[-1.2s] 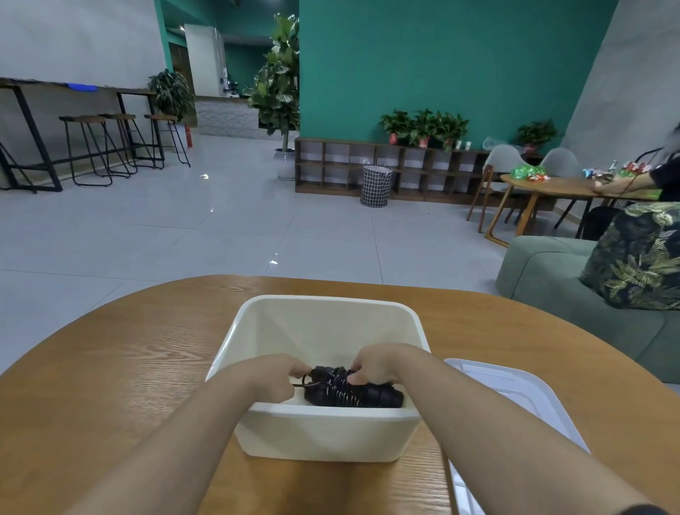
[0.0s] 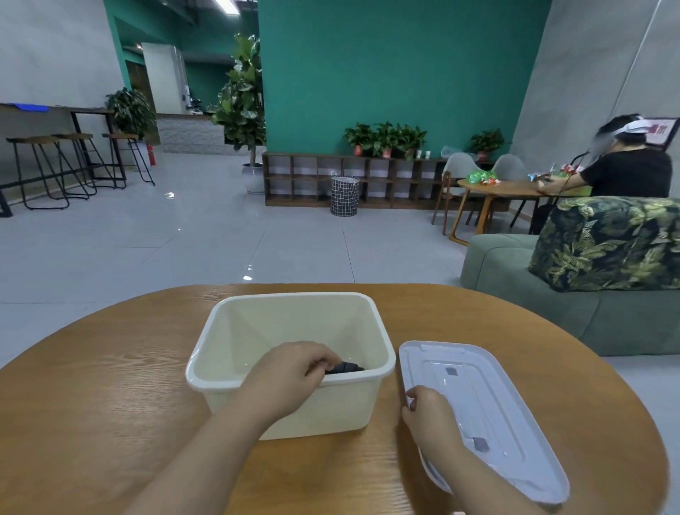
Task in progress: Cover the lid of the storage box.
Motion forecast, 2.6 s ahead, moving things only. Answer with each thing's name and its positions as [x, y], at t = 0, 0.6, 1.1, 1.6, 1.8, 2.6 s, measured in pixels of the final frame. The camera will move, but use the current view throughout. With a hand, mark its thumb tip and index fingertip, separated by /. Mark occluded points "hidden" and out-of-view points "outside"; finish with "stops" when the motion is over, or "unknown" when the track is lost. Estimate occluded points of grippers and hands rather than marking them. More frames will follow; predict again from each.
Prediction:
white box lid with grey handle: [480, 412] [401, 272] [318, 254] [295, 276] [298, 298] [296, 336]
left hand: [322, 360]/[341, 361] [314, 330]/[323, 289] [259, 261]/[251, 264] [212, 240]/[185, 229] [224, 284]/[218, 264] [226, 329]/[211, 303]
right hand: [408, 403]/[403, 399] [434, 307]/[424, 282] [393, 259]/[388, 233] [376, 271]/[389, 237] [381, 289]/[384, 260] [366, 325]/[368, 305]

